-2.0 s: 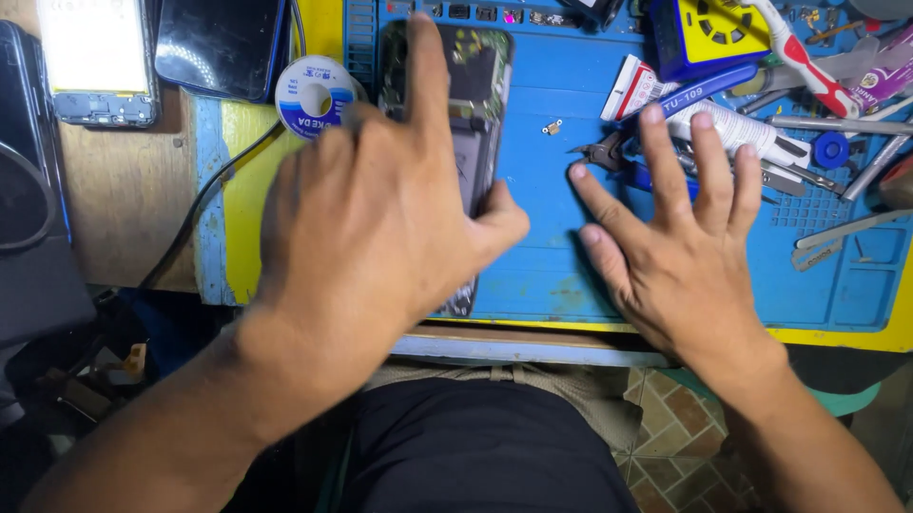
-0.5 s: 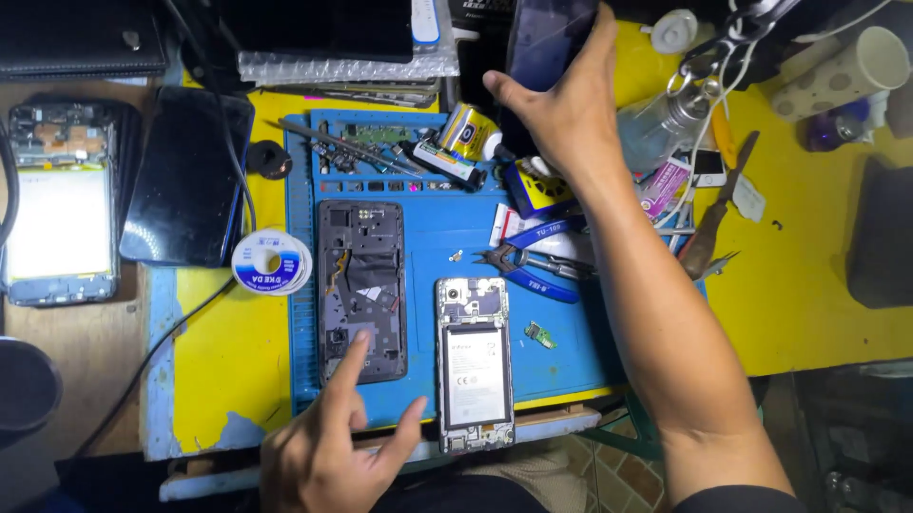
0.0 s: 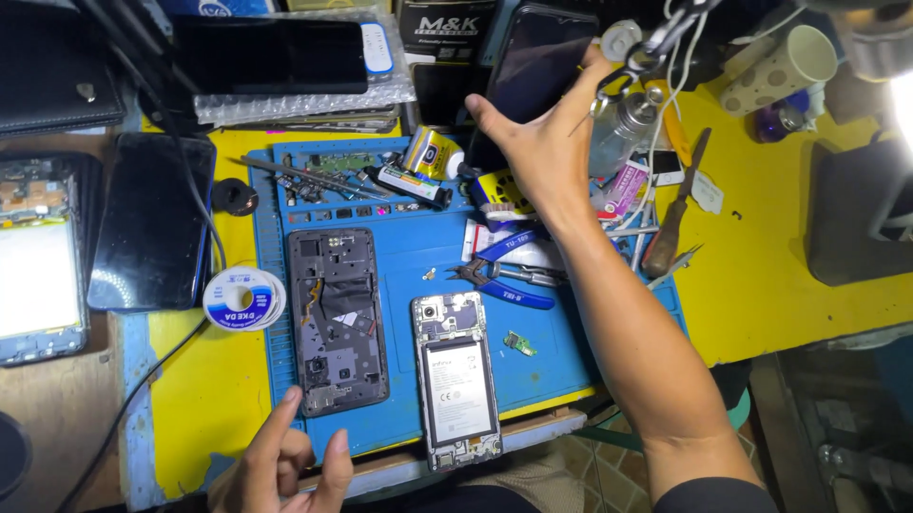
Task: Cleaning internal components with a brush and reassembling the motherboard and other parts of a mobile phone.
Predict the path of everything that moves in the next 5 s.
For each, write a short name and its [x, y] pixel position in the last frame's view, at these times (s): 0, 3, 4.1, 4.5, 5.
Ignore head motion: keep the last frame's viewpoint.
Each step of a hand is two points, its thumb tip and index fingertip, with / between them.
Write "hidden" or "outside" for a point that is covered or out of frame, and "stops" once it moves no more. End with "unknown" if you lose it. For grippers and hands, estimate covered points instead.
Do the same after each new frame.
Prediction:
black smartphone: [532, 83] [649, 142] [609, 213] hidden hidden
small green circuit board: [519, 343] [519, 343] [517, 350] [531, 425] [560, 393]
right hand: [473, 99]/[573, 47] [644, 162]/[758, 130] [528, 364]/[528, 345] [539, 438]/[540, 419] [568, 401]/[568, 400]

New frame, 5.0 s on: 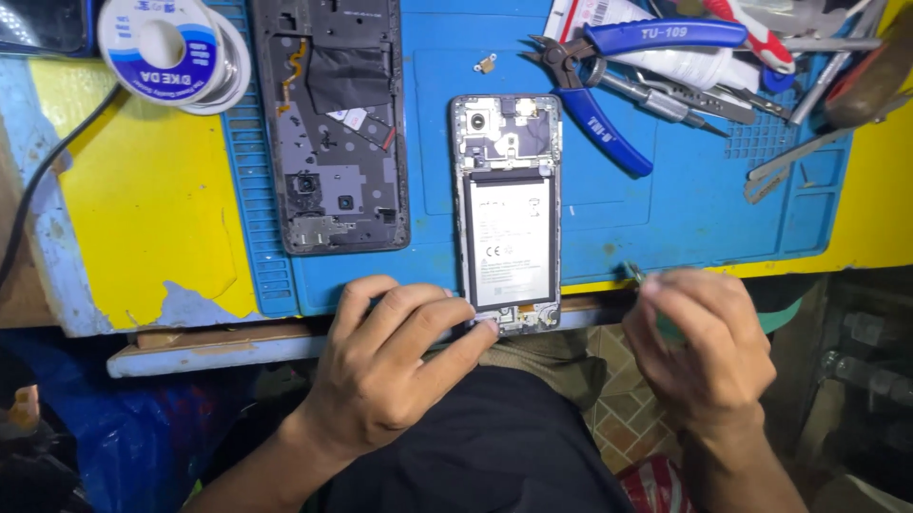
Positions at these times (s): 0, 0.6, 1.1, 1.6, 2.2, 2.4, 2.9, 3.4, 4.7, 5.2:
small green circuit board: [633, 274] [591, 260] [522, 316] [531, 316] [535, 313] [529, 314] stops
left hand: [477, 316]/[490, 328] [490, 317]/[490, 321] [506, 329]/[492, 317] [515, 315]/[509, 310] [511, 316]/[511, 316] [508, 314]/[510, 320] [518, 322]/[510, 313] [503, 310]/[498, 322] [506, 312]/[504, 319] [504, 322]/[505, 319]
right hand: [643, 286]/[651, 286] [615, 266]/[612, 229] [542, 331]/[547, 302] [543, 339]/[558, 311] [569, 330]/[563, 313] [560, 337]/[552, 313] [546, 332]/[551, 310] stops

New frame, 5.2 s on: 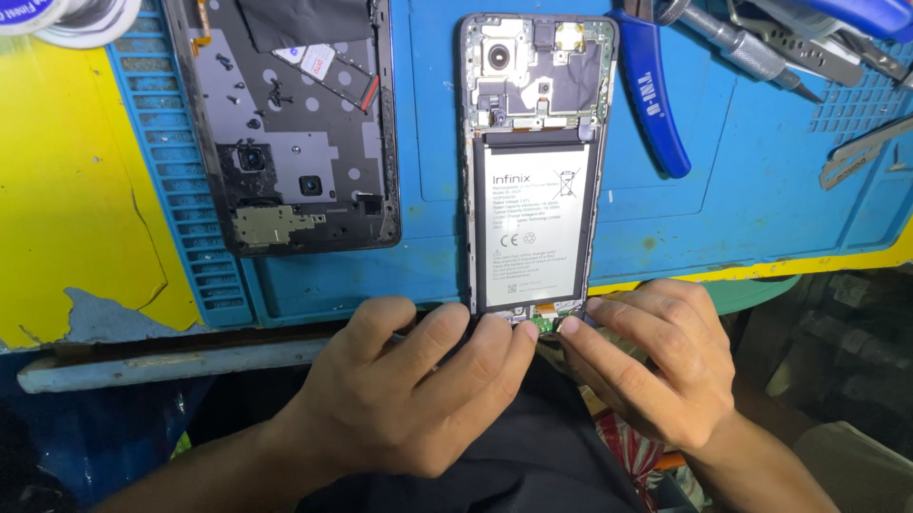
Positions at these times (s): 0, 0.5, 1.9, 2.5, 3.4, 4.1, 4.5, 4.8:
silver precision screwdriver: [738, 47] [738, 47] [738, 47] [738, 47] [738, 66] [744, 453] [724, 463] [718, 464]
left hand: [524, 344]/[524, 336] [506, 372]/[508, 343] [211, 93]/[225, 179] [331, 287]/[258, 297] [500, 330]/[492, 332] [560, 324]/[550, 332] [550, 315]/[551, 333] [539, 322]/[554, 338]
right hand: [565, 333]/[571, 319] [563, 335]/[563, 324] [559, 325]/[565, 313] [551, 337]/[558, 314] [721, 95]/[761, 61] [663, 428]/[670, 369] [654, 409]/[640, 371] [690, 467]/[655, 375]

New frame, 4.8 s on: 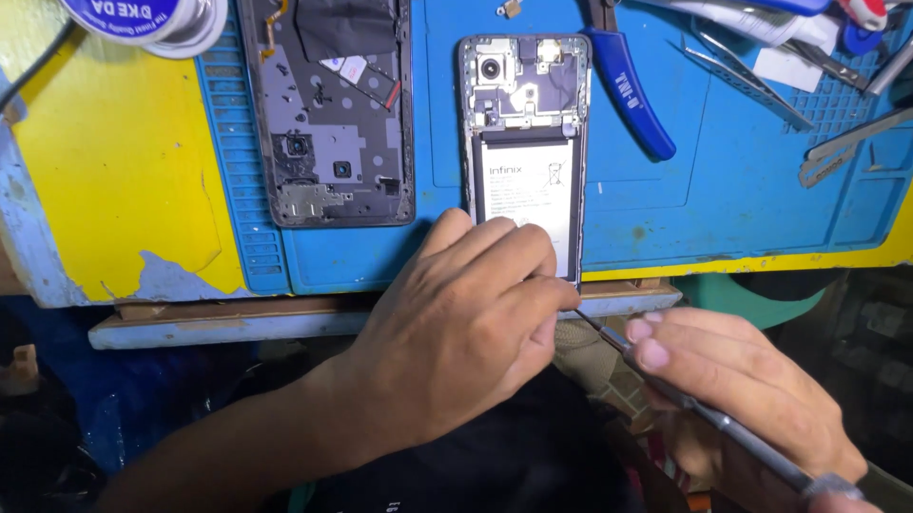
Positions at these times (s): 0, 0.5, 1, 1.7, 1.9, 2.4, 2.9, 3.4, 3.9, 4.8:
opened Infinix phone with exposed battery: [524, 174] [524, 174] [524, 174] [524, 174] [524, 174] [524, 174] [524, 174] [524, 174] [528, 174] [620, 187]
small green circuit board: [541, 305] [541, 305] [541, 305] [541, 305] [541, 305] [541, 305] [541, 305] [541, 305] [541, 305] [663, 266]
silver precision screwdriver: [706, 413] [695, 403] [674, 426] [678, 385] [666, 388] [651, 372] [647, 374] [645, 379] outside [836, 92]
left hand: [546, 292]/[559, 303] [549, 281]/[530, 320] [558, 274]/[527, 342] [549, 290]/[516, 334] [540, 329]/[531, 321] [543, 329]/[551, 306] [534, 321]/[546, 298] [525, 310]/[505, 325] [514, 334]/[534, 312] [712, 412]/[689, 368]
right hand: [682, 420]/[651, 342] [646, 393]/[642, 332] [635, 413]/[627, 360] [646, 391]/[634, 338] [651, 413]/[661, 372] [719, 410]/[628, 351] [699, 417]/[630, 356] [652, 417]/[622, 367] outside [686, 308]/[645, 227]

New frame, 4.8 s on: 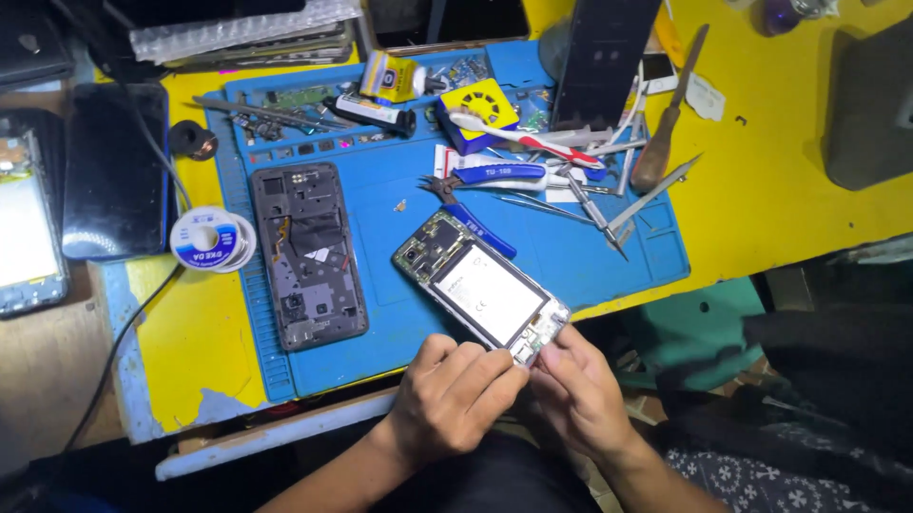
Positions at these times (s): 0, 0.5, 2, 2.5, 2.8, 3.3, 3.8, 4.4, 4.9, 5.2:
opened Infinix phone with exposed battery: [481, 288] [515, 277] [455, 389] [437, 359] [445, 343] [485, 287] [487, 297] [491, 300] [497, 302] [500, 303]
small green circuit board: [542, 331] [609, 265] hidden hidden [501, 241] [501, 248] [502, 256] [505, 269] [505, 260] [508, 260]
left hand: [516, 381]/[519, 369] [424, 241]/[415, 212] [479, 380]/[461, 314] [469, 405]/[410, 306] [504, 368]/[394, 342] [440, 294]/[438, 243] [451, 287]/[456, 259] [456, 296]/[458, 240] [431, 312]/[437, 228] [425, 312]/[422, 224]
right hand: [544, 347]/[516, 308] [602, 285]/[567, 268] [458, 365]/[457, 337] [496, 379]/[496, 336] [498, 306]/[464, 271] [501, 290]/[490, 270] [480, 281]/[486, 241] [486, 290]/[490, 250] [494, 290]/[503, 248] [495, 293]/[506, 250]

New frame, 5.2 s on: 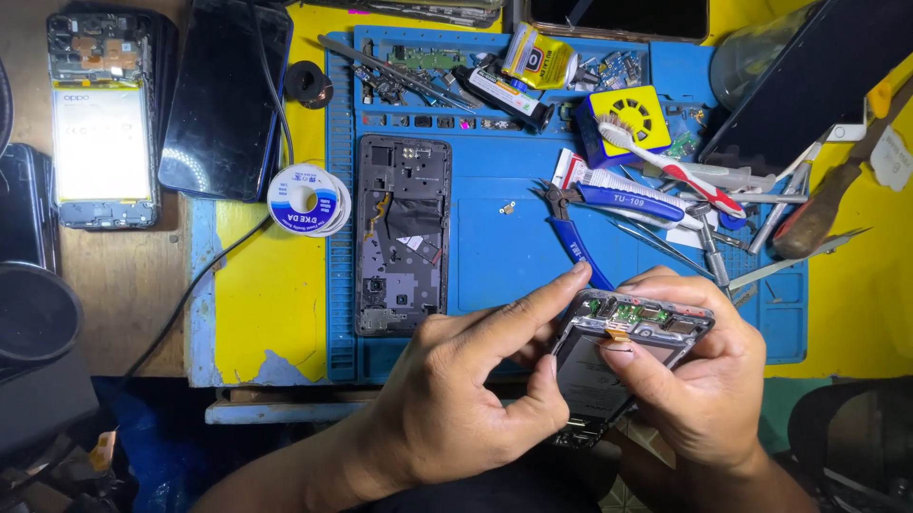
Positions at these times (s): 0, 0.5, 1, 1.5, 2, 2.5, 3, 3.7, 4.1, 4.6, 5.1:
opened Infinix phone with exposed battery: [616, 366] [617, 372] [615, 371] [613, 365] [613, 364] [611, 365] [600, 367] [601, 361] [604, 351] [605, 330] [607, 329]
small green circuit board: [629, 312] [627, 329] [623, 329] [620, 334] [620, 336] [618, 338] [608, 339] [612, 335] hidden hidden hidden
left hand: [540, 364]/[576, 272] [542, 351]/[571, 283] [544, 351]/[571, 287] [548, 341]/[562, 308] [554, 351]/[573, 321] [557, 349]/[567, 323] [564, 350]/[570, 323] [564, 343]/[580, 320] [571, 351]/[589, 324] [559, 326]/[578, 296] [572, 337]/[591, 304]
right hand: [610, 349]/[633, 302] [603, 361]/[624, 315] [604, 360]/[624, 312] [598, 360]/[620, 320] [600, 359]/[623, 319] [598, 362]/[623, 322] [590, 365]/[611, 321] [592, 361]/[615, 313] [641, 367]/[622, 325] [642, 351]/[656, 333] [641, 342]/[634, 330]

